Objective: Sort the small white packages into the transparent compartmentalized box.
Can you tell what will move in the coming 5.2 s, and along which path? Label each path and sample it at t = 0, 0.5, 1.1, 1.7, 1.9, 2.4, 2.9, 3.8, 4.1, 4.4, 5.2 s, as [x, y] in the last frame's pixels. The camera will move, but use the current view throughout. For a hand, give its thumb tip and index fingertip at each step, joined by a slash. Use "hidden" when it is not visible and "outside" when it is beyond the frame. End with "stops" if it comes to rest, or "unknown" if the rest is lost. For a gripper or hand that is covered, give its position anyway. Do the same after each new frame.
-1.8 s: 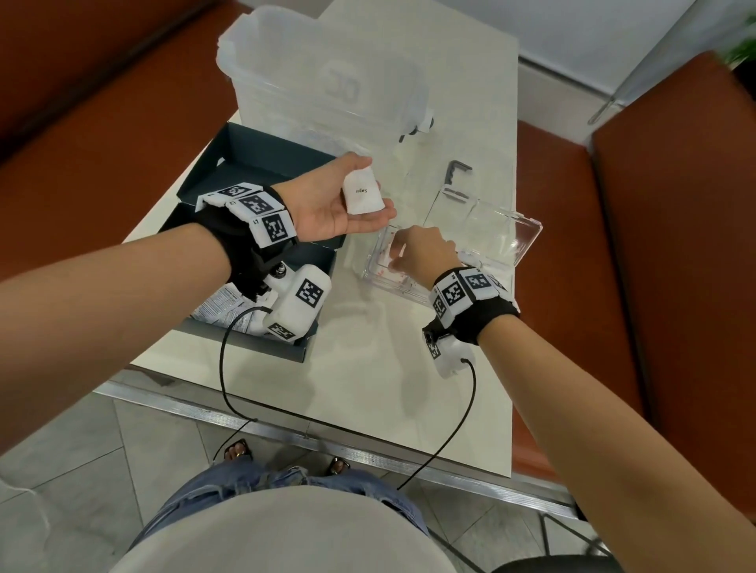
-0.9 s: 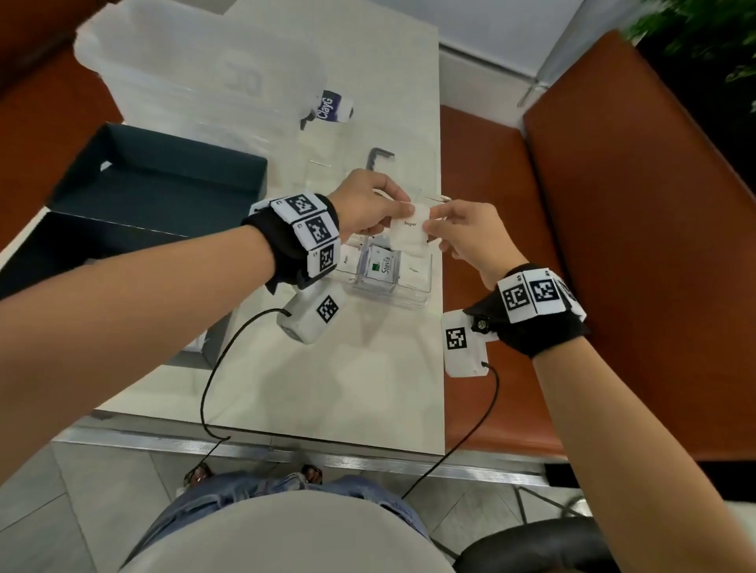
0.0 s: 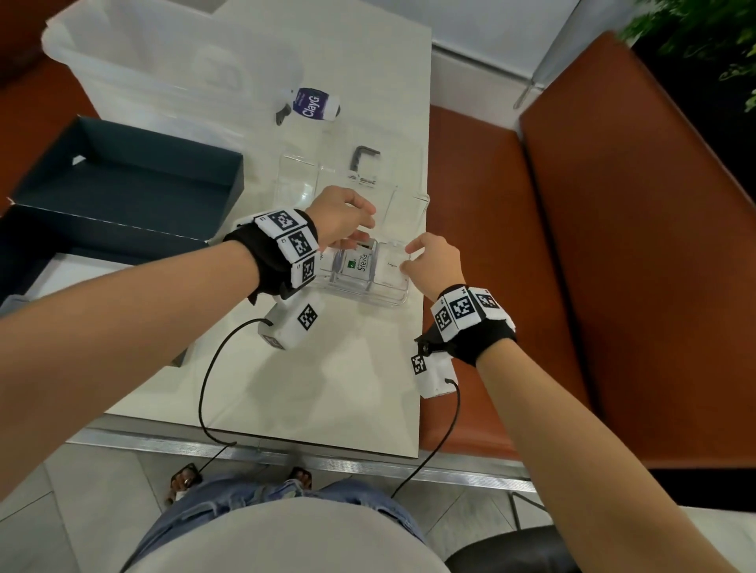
dark green cardboard box: [109, 230] [109, 230] [109, 230] [131, 245] [130, 243] [124, 237] [118, 236] [123, 236] [123, 237] [119, 247] [119, 247]
bunch of small white packets: [120, 314] [120, 314] [120, 314] [120, 314] [120, 314] [90, 299] [97, 317] [99, 310] [114, 306] [117, 222] [2, 188]
left hand: [367, 214]/[373, 211] [359, 208]/[365, 205] [166, 158]/[174, 152] [7, 249]/outside [6, 251]/outside [3, 250]/outside outside outside outside outside/[0, 161] outside/[23, 192]
right hand: [406, 261]/[408, 249] [393, 261]/[387, 254] [201, 190]/[193, 188] [152, 344]/[106, 290] [113, 329]/[73, 288] [47, 315]/[86, 295] outside/[23, 306] [80, 330]/[59, 308] [80, 317]/[76, 299] [67, 215]/[74, 206] [111, 312]/[120, 282]

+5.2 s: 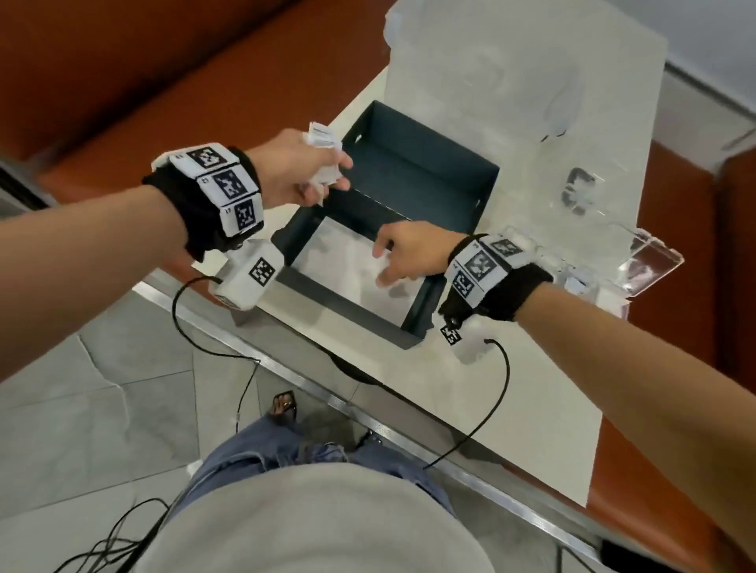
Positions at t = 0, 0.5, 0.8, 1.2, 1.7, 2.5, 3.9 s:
dark green cardboard box: [387, 219] [387, 219] [384, 229] [380, 223] [387, 178] [368, 208] [382, 196]
bunch of small white packets: [323, 154] [281, 171] [289, 176] [299, 190] [278, 175] [285, 179] [628, 213]
small white sugar packet: hidden hidden hidden [330, 290] [367, 282] [372, 256] [622, 315]
left hand: [342, 153]/[346, 164] [299, 175]/[304, 184] [315, 183]/[305, 187] [306, 200]/[294, 204] [285, 178]/[280, 179] [299, 180]/[288, 181] [642, 241]/[632, 242]
right hand: [377, 283]/[380, 256] [326, 291]/[297, 283] [318, 297]/[282, 277] [342, 294]/[325, 295] [386, 280]/[361, 289] [367, 252]/[358, 251] [631, 312]/[633, 303]

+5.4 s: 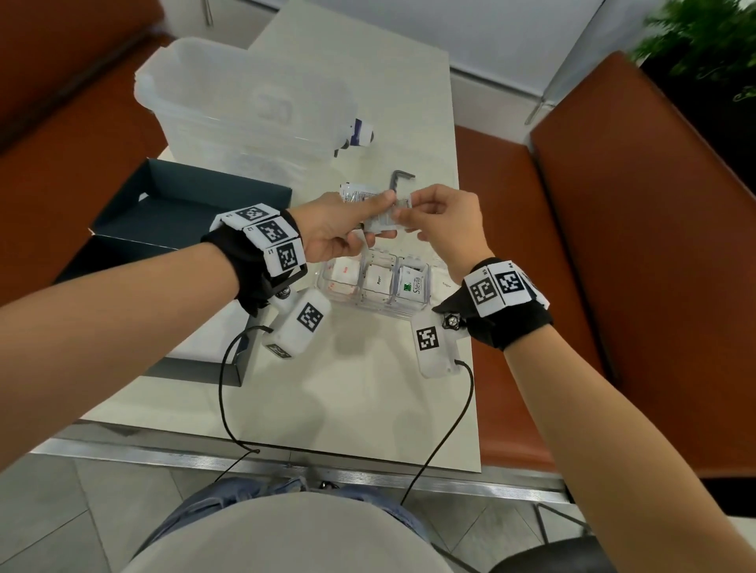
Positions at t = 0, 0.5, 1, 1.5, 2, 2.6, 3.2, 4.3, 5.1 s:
bunch of small white packets: [367, 203] [354, 194] [359, 197] [357, 204] [373, 215] [370, 204] [368, 209] [363, 201] [367, 222]
white and green Stevia packet: hidden [383, 214] [418, 276] [410, 284] stops
white and green Stevia packet: hidden hidden hidden hidden hidden [409, 188] [406, 187] [395, 202] [418, 267]
left hand: [393, 194]/[386, 215] [377, 218]/[370, 216] [381, 214]/[369, 216] [378, 198]/[373, 215] [374, 164]/[390, 218] [379, 207]/[386, 218] [374, 197]/[389, 199] [389, 198]/[386, 208] [385, 230]/[386, 238]
right hand: [391, 211]/[406, 205] [389, 215]/[395, 201] [433, 271]/[435, 264] [433, 274]/[431, 269] [386, 201]/[391, 189] [420, 189]/[423, 184] [414, 196]/[418, 192] [410, 211]/[410, 209] [425, 247]/[422, 244]

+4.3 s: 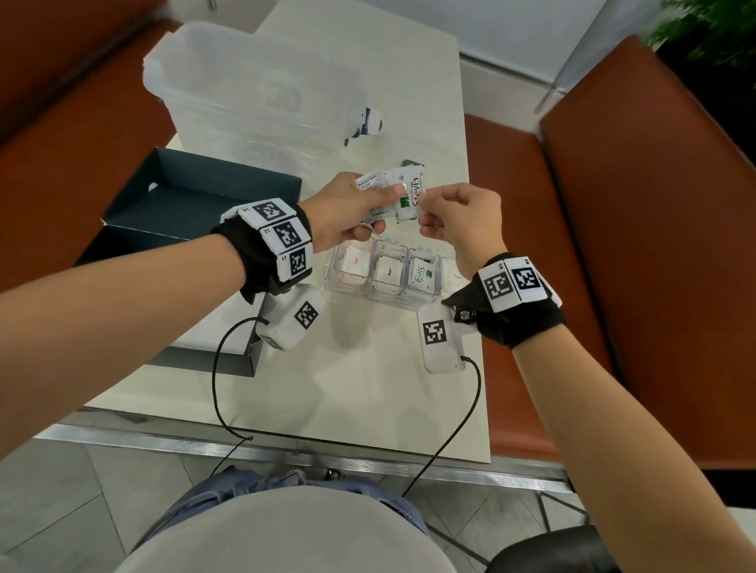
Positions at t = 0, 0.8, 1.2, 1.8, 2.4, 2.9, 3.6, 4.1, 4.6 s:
bunch of small white packets: [377, 191] [380, 213] [375, 211] [396, 216] [401, 210] hidden hidden hidden hidden
white and green Stevia packet: [409, 193] [429, 259] [421, 274] [425, 277] [425, 277] [425, 277] hidden hidden hidden
white and green Stevia packet: hidden hidden hidden hidden hidden [428, 246] [421, 274] stops
left hand: [403, 189]/[400, 198] [398, 221]/[399, 229] [398, 212]/[396, 228] [405, 172]/[408, 219] [404, 230]/[403, 234] [393, 222]/[397, 226] [387, 218]/[390, 223] [378, 197]/[388, 211] [389, 201]/[397, 210]
right hand: [424, 202]/[423, 199] [436, 239]/[434, 235] [430, 255]/[425, 253] [391, 207]/[399, 211] [409, 210]/[420, 216] [440, 240]/[444, 230] [426, 274]/[421, 258] [425, 222]/[416, 218] [407, 214]/[411, 215]

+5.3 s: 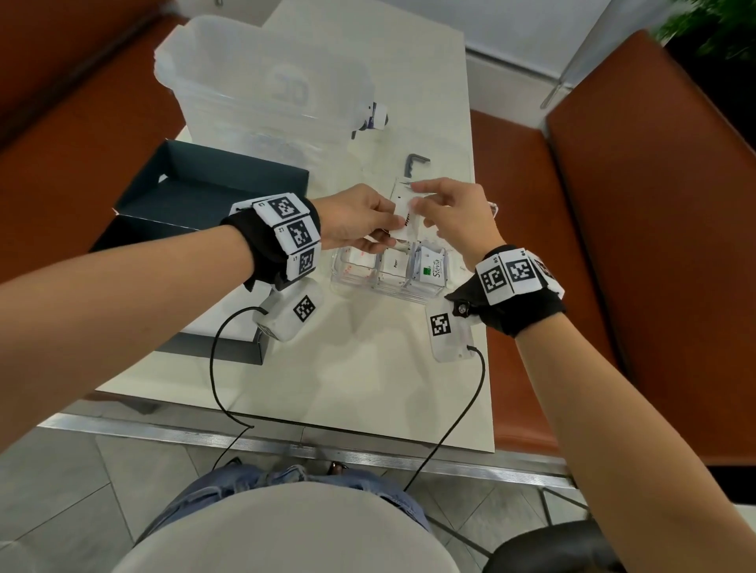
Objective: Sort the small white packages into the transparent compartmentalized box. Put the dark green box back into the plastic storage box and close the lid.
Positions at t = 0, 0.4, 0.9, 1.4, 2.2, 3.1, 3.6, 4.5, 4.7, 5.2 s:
dark green cardboard box: [197, 229] [197, 229] [197, 229] [197, 229] [169, 237] [131, 232] [174, 271] outside outside [233, 55]
small white packet with dark print: [404, 210] [398, 256] [392, 260] hidden hidden hidden hidden hidden [396, 263] [396, 263]
left hand: [402, 223]/[399, 232] [379, 199]/[379, 208] [367, 199]/[370, 206] [231, 144]/[236, 148] [97, 223]/[122, 189] [47, 124]/[94, 141] [133, 221]/[133, 204] outside/[191, 14] outside [175, 68]/[168, 70]
right hand: [411, 200]/[410, 190] [408, 237]/[403, 235] [409, 240]/[403, 243] [305, 195]/[305, 188] [297, 224]/[292, 209] [278, 188]/[262, 189] [280, 257]/[300, 230] [334, 39]/[336, 46] outside [296, 53]/[312, 71]

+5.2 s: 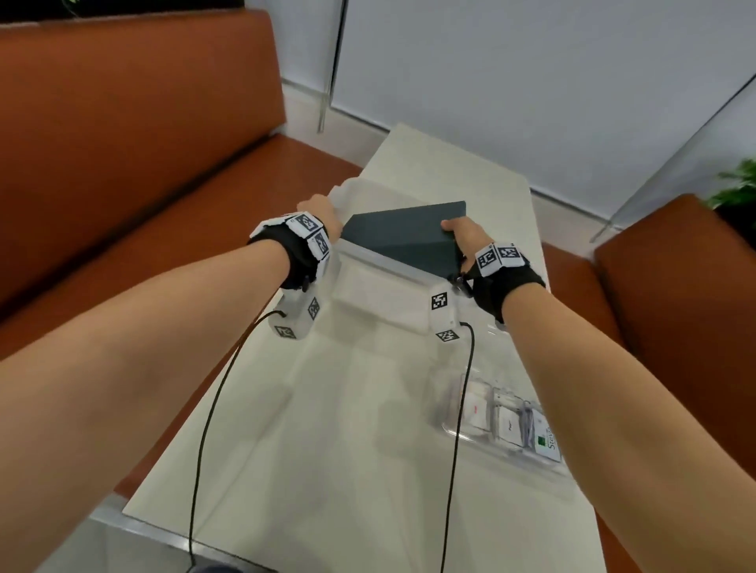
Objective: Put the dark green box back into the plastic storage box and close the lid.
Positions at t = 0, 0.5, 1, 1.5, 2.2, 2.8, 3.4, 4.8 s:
dark green cardboard box: [408, 239] [392, 256] [508, 301] [508, 301] [508, 301] [508, 301] [508, 301] hidden
clear plastic lid with grey handle: [505, 317] [505, 317] [505, 317] [513, 318] [529, 327] [616, 219] [425, 190] [415, 238]
left hand: [334, 224]/[324, 222] [331, 227]/[316, 216] [481, 241]/[477, 220] [482, 288]/[472, 272] [486, 285]/[474, 263] [521, 204]/[474, 180] [352, 183]/[347, 188] [391, 195]/[365, 174]
right hand: [438, 224]/[442, 233] [431, 260]/[435, 259] [610, 272]/[599, 268] [571, 374]/[559, 349] [595, 373]/[596, 361] [745, 241]/[750, 209] [489, 251]/[492, 247] [498, 278]/[514, 278]

